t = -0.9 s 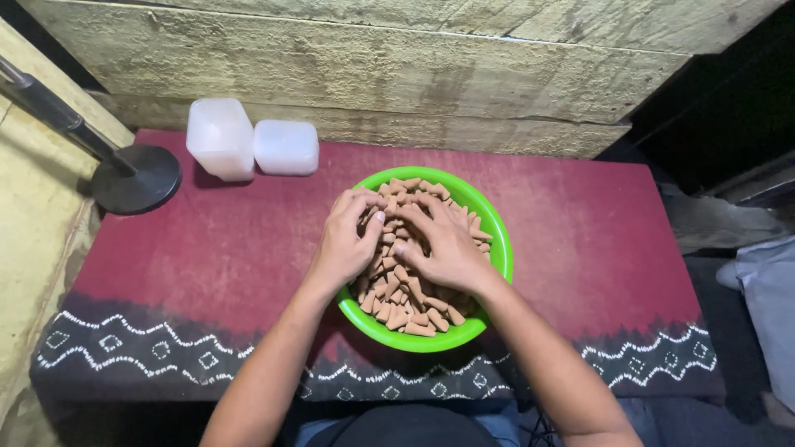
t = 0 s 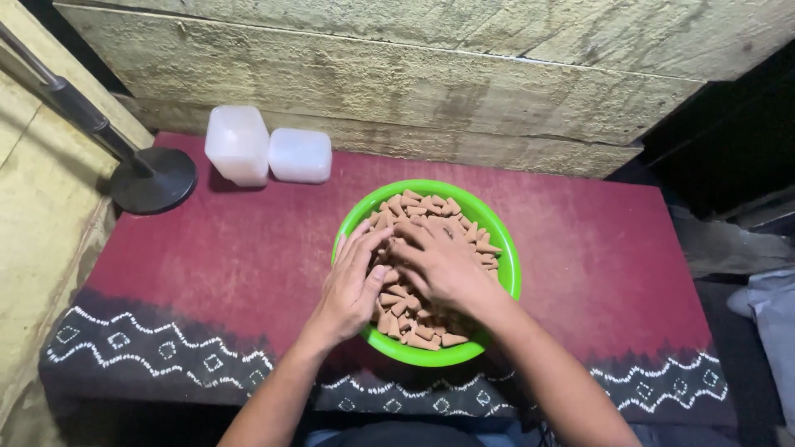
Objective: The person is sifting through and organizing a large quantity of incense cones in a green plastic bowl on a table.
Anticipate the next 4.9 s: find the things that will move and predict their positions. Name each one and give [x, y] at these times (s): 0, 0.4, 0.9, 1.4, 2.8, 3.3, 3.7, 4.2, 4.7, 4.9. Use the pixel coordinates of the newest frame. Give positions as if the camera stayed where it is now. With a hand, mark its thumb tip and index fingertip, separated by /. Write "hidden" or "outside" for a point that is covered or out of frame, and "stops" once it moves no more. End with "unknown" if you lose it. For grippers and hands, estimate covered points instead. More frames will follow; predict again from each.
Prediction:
left hand: [382, 265]/[391, 230] [387, 266]/[398, 234] [376, 265]/[392, 232] [384, 269]/[396, 237] [392, 262]/[396, 234] [397, 259]/[392, 219] [437, 250]/[428, 214] [436, 307]/[451, 279] [384, 254]/[392, 228] [404, 241]/[405, 206]
right hand: [398, 269]/[387, 249] [439, 273]/[439, 232] [405, 249]/[408, 208] [408, 318]/[399, 290] [413, 348]/[405, 291] [431, 240]/[424, 214] [482, 233]/[476, 211] [428, 307]/[436, 249] [377, 299]/[382, 264] [399, 257]/[393, 238]

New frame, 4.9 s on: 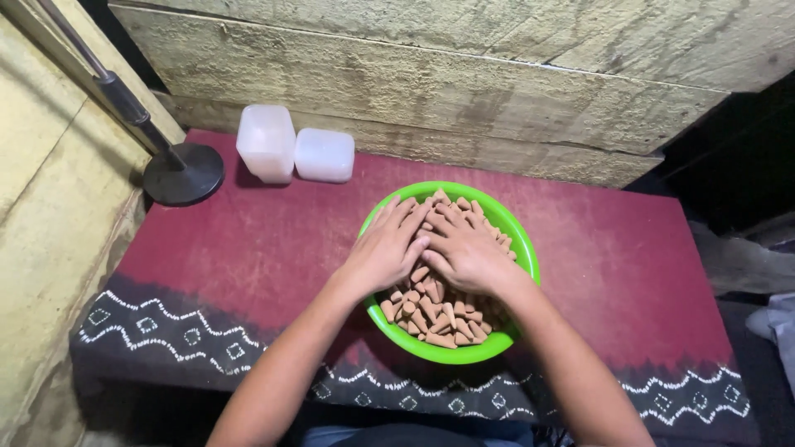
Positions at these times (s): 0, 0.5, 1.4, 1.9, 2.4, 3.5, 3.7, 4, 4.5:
green plastic bowl: [447, 272] [447, 272] [447, 272] [447, 272] [476, 266] [541, 232] [511, 227] [504, 226] [525, 224]
pile of brown incense cones: [443, 269] [443, 270] [445, 270] [445, 274] [473, 265] [538, 231] [508, 226] [501, 225] [521, 224]
left hand: [426, 240]/[428, 207] [472, 290]/[479, 238] [419, 221]/[432, 203] [402, 285]/[398, 236] [410, 258]/[399, 221] [475, 216]/[472, 181] [445, 220]/[442, 180] [441, 224]/[438, 181] [461, 220]/[459, 176]
right hand: [421, 256]/[415, 238] [470, 297]/[472, 254] [472, 235]/[464, 203] [493, 298]/[485, 265] [548, 291]/[561, 262] [619, 268]/[623, 245] [588, 258]/[589, 234] [583, 252]/[582, 231] [599, 257]/[602, 239]

